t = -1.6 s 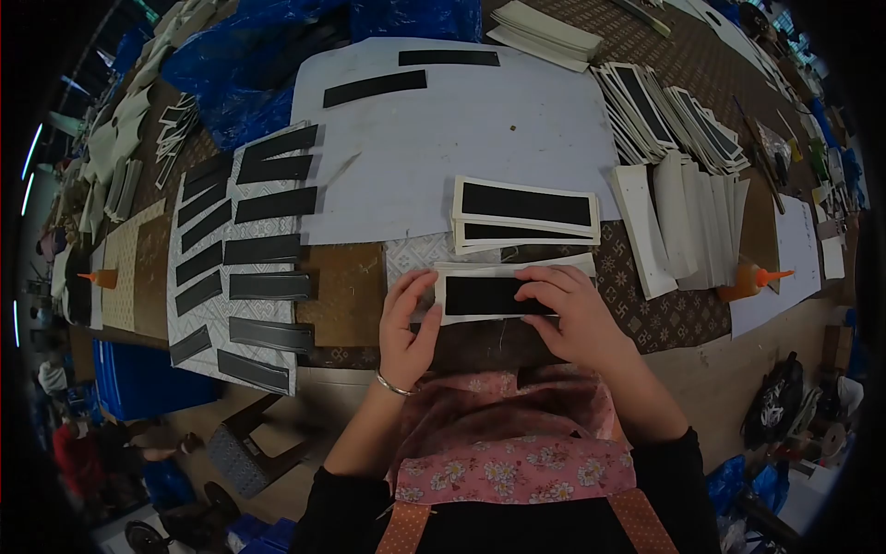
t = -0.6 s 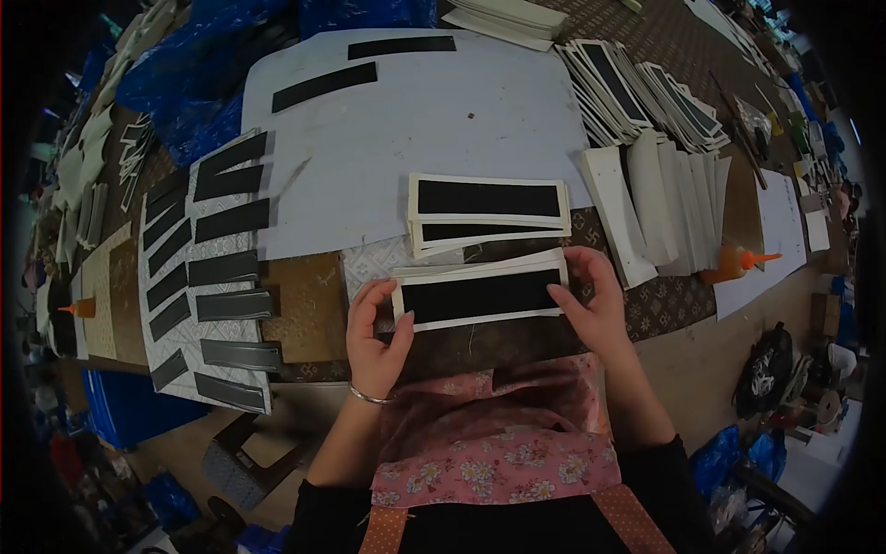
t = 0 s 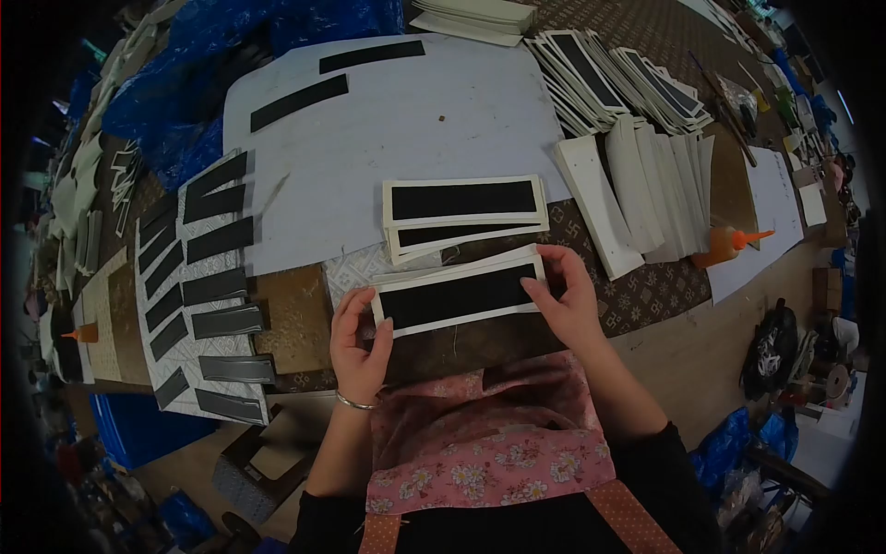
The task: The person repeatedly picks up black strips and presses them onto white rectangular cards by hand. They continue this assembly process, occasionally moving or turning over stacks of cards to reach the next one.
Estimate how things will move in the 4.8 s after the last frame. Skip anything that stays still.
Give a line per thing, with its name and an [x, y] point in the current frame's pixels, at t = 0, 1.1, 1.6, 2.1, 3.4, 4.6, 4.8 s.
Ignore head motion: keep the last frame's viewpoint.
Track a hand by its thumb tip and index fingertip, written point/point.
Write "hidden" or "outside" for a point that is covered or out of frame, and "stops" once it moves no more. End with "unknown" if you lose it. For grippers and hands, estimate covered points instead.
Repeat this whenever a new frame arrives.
black strip: [458, 298] [464, 227] [463, 189] stops
white rectangular card: [458, 299] [460, 228] [463, 192] stops
black strip: [298, 101] [298, 101] [305, 108] [501, 270] [459, 291] [467, 290] [448, 293]
left hand: [385, 324]/[370, 294] [314, 233]/[296, 185] [296, 127]/[304, 79] [477, 355]/[454, 232] [393, 318]/[374, 285] [409, 354]/[407, 295] [399, 360]/[385, 303]
right hand: [527, 284]/[539, 251] [540, 253]/[522, 233] [594, 262]/[595, 238] [477, 329]/[493, 287] [518, 283]/[533, 237] [508, 321]/[501, 285] [498, 319]/[494, 275]

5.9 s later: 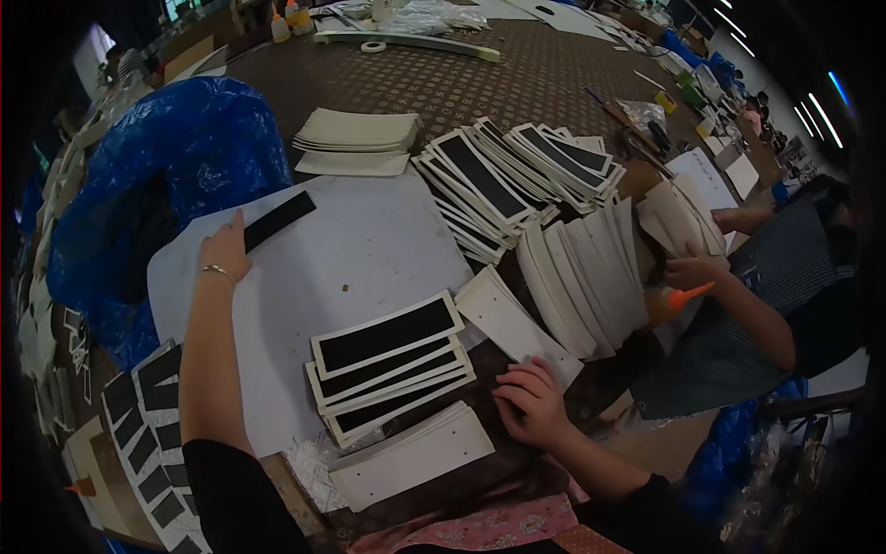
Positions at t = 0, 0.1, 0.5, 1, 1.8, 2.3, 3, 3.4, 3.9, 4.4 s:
black strip: [270, 223] [269, 225] [499, 487] [411, 467] [401, 460] [402, 460] [412, 453] [411, 449] stops
left hand: [240, 259]/[240, 213] [243, 274]/[232, 219] [449, 534]/[416, 478] [347, 492]/[318, 466] [358, 492]/[330, 467] [358, 494]/[332, 469] [359, 496]/[352, 479] stops
right hand: [501, 399]/[499, 393] [499, 396]/[498, 389] [474, 529]/[480, 508] [444, 484]/[425, 473] [429, 477]/[411, 467] [431, 477]/[412, 467] [470, 429]/[467, 404] [467, 431]/[469, 403] stops

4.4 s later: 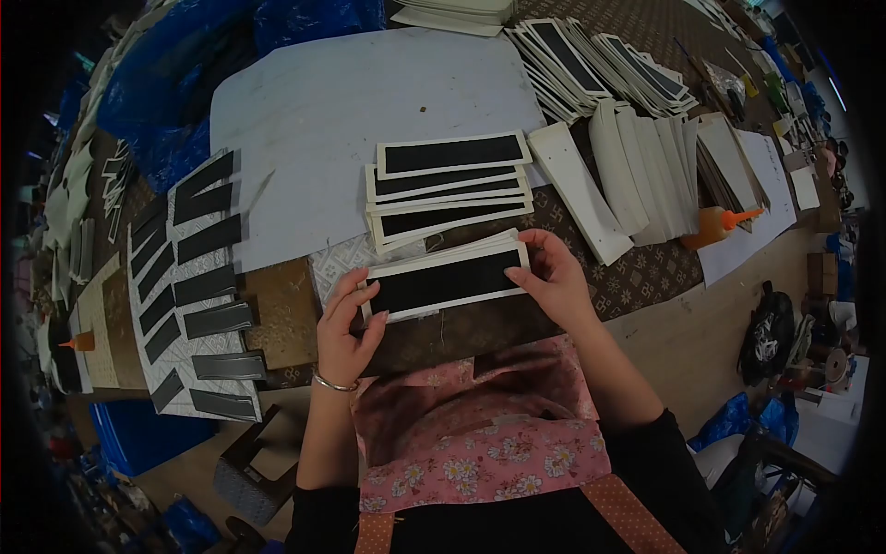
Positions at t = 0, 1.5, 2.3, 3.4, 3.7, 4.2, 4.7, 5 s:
black strip: [446, 281] [449, 282] [445, 161] stops
white rectangular card: [446, 283] [438, 289] [445, 162] stops
black strip: [219, 320] [209, 322] [425, 290] [425, 282] [439, 282] stops
right hand: [508, 272]/[517, 240] [502, 294]/[491, 287] [448, 335]/[439, 305] [457, 295]/[437, 263] [502, 272]/[509, 236] [498, 268]/[506, 241] [497, 277]/[491, 262] [477, 308]/[463, 274]

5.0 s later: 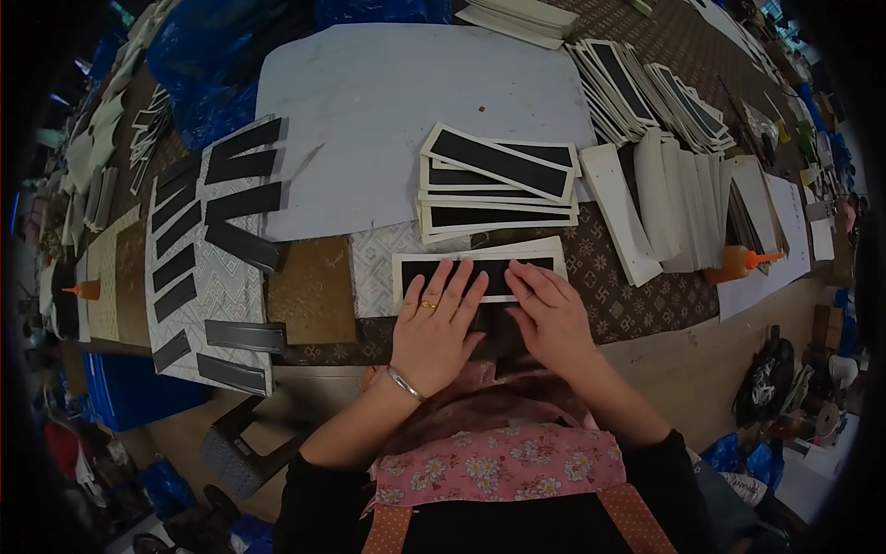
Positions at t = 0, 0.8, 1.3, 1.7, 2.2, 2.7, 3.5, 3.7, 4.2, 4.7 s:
black strip: [478, 278] [497, 170] stops
black strip: [242, 245] [239, 250] [570, 228] [547, 181] [477, 276] [474, 275] [484, 276] stops
left hand: [472, 334]/[479, 275] [262, 282]/[236, 246] [463, 362]/[468, 339] [409, 308]/[399, 275] [407, 302]/[393, 261] [414, 294]/[395, 261] [413, 293]/[398, 265] [412, 293]/[400, 265] [440, 307]/[451, 270] [478, 334]/[492, 275]
right hand: [514, 310]/[507, 275] [536, 251]/[530, 217] [570, 269]/[564, 241] [564, 228]/[565, 210] [515, 296]/[494, 275] [513, 293]/[492, 273] [548, 275]/[562, 241] [548, 273]/[562, 240] [531, 288]/[540, 245] [511, 299]/[501, 262]

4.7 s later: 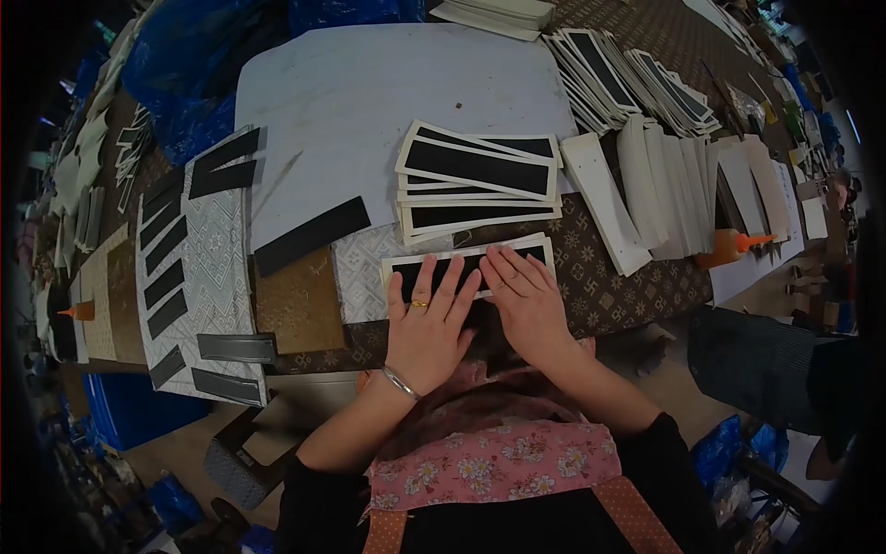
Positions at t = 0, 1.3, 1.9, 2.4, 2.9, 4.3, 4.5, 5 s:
black strip: [468, 271] [476, 173] stops
black strip: [312, 235] [319, 240] [481, 293] [465, 278] stops
left hand: [467, 333]/[476, 273] [316, 271]/[298, 217] [445, 351]/[423, 269] [388, 300]/[367, 262] [391, 298]/[371, 263] [395, 297]/[376, 268] [396, 297]/[378, 268] [409, 307]/[411, 277]
right hand: [497, 296]/[485, 259] [524, 248]/[513, 210] [466, 346]/[471, 316] [462, 302]/[441, 279] [458, 304]/[439, 280] [531, 272]/[544, 238] [530, 272]/[544, 238] [525, 277]/[531, 242]

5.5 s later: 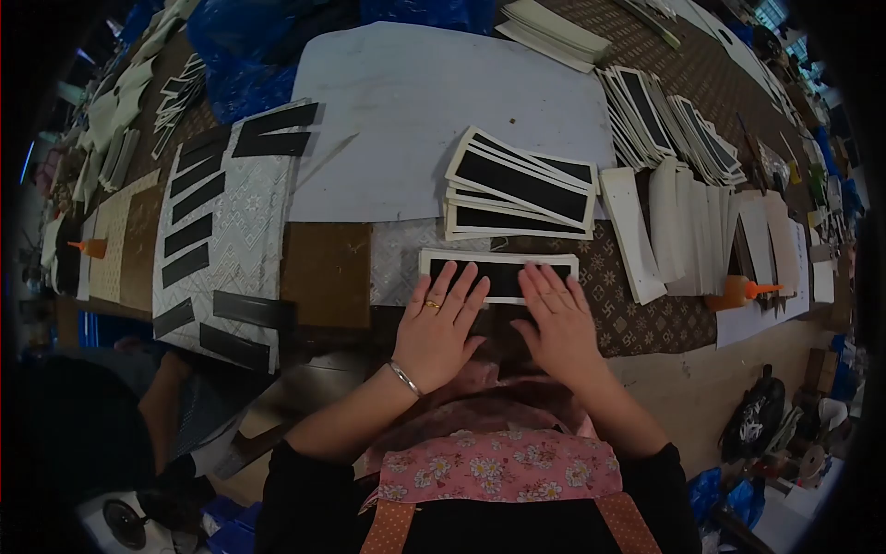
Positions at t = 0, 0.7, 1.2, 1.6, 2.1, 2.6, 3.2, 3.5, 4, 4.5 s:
black strip: [500, 280] [506, 241] [437, 156] stops
white rectangular card: [500, 280] [503, 245] [437, 158] stops
black strip: [255, 309] [235, 312] [426, 361] [479, 280] [497, 277] stops
left hand: [475, 340]/[484, 282] [289, 337]/[289, 289] [456, 408]/[414, 294] [419, 296]/[405, 241] [428, 292]/[421, 246] [431, 285]/[420, 246] [433, 284]/[422, 248] [432, 283]/[421, 245] [429, 288]/[446, 262] [506, 336]/[515, 281]
right hand: [519, 324]/[524, 274] [535, 282]/[535, 232] [468, 372]/[478, 343] [490, 302]/[479, 281] [488, 300]/[474, 281] [523, 286]/[527, 249] [553, 281]/[571, 249] [551, 282]/[565, 256] [550, 283]/[556, 258] [561, 274]/[564, 251]

